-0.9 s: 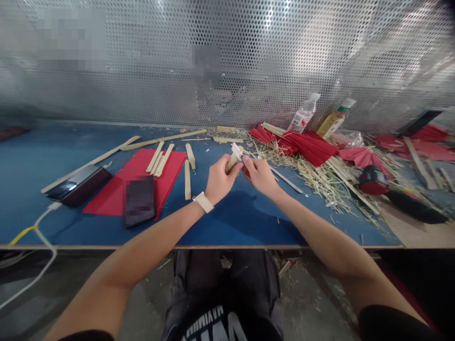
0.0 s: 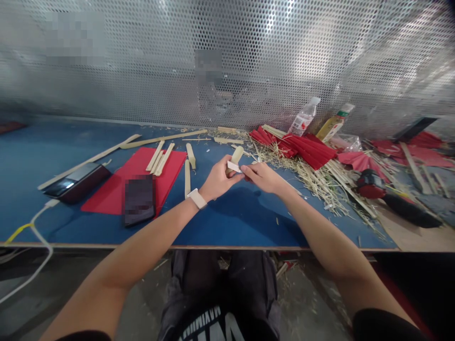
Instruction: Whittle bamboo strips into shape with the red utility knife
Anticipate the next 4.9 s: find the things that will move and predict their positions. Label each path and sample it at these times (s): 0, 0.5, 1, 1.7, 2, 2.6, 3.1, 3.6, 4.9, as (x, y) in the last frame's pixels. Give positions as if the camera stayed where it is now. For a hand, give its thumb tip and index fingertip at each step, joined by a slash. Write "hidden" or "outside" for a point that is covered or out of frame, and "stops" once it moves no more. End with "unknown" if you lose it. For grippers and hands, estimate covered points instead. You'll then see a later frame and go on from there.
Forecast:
red utility knife: (245, 173) (242, 172) (242, 168) (262, 153) (250, 164) (265, 150) (247, 165) stops
left hand: (247, 175)/(232, 169) (246, 172)/(227, 169) (247, 169)/(229, 168) (239, 164)/(234, 167) (241, 164)/(236, 164) (239, 165)/(235, 165) (244, 166)/(235, 167) (248, 166)/(234, 168) (243, 167)/(233, 170)
right hand: (238, 165)/(249, 182) (236, 162)/(245, 181) (239, 160)/(246, 179) (265, 138)/(259, 162) (244, 156)/(255, 177) (262, 139)/(263, 165) (239, 159)/(261, 175) (239, 161)/(256, 178) (238, 161)/(262, 175)

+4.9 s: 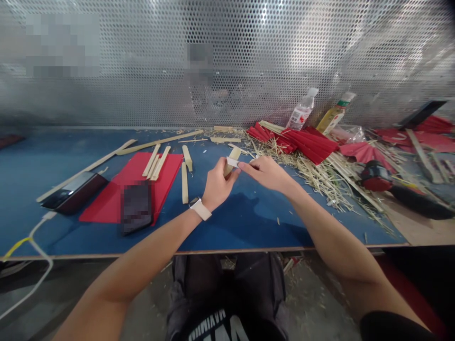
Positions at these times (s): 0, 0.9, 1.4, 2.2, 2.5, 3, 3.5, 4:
flat bamboo strip with rounded tip: (231, 163) (229, 163) (229, 162) (227, 162) (234, 168) (228, 161) (245, 170) (246, 169)
red utility knife: (243, 167) (242, 165) (242, 164) (242, 164) (272, 145) (256, 155) (146, 169) (147, 189)
left hand: (239, 168)/(229, 170) (245, 166)/(228, 170) (246, 166)/(226, 171) (242, 163)/(219, 173) (250, 169)/(225, 178) (237, 165)/(229, 168) (243, 179)/(240, 175) (243, 177)/(246, 174)
right hand: (234, 161)/(260, 174) (235, 159)/(254, 177) (235, 158)/(254, 176) (235, 156)/(250, 178) (268, 130)/(259, 155) (251, 144)/(254, 162) (146, 175)/(151, 178) (151, 194)/(148, 198)

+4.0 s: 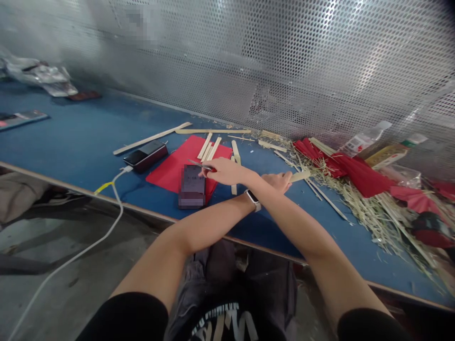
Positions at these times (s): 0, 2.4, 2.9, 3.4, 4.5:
flat bamboo strip with rounded tip: (296, 178) (302, 179) (294, 164) hidden (294, 164)
red utility knife: (208, 169) (199, 193) (342, 154) (269, 188) (319, 165)
left hand: (291, 185)/(293, 183) (293, 190)/(307, 180) (291, 171)/(286, 168) unknown
right hand: (209, 174)/(207, 177) (198, 203)/(203, 190) (301, 151)/(308, 160) (258, 188)/(264, 181) (302, 156)/(303, 163)

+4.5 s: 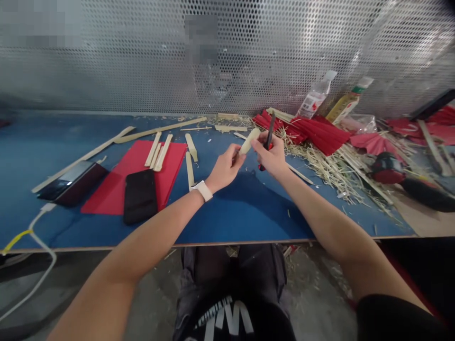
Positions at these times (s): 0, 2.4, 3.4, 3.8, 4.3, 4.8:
flat bamboo strip with rounded tip: (246, 146) hidden (247, 133) stops
red utility knife: (269, 140) (245, 150) (246, 159) stops
right hand: (249, 136)/(256, 142) (241, 155)/(244, 153) (238, 154)/(248, 169) (239, 152)/(245, 168) (238, 152)/(245, 170) (238, 150)/(251, 167)

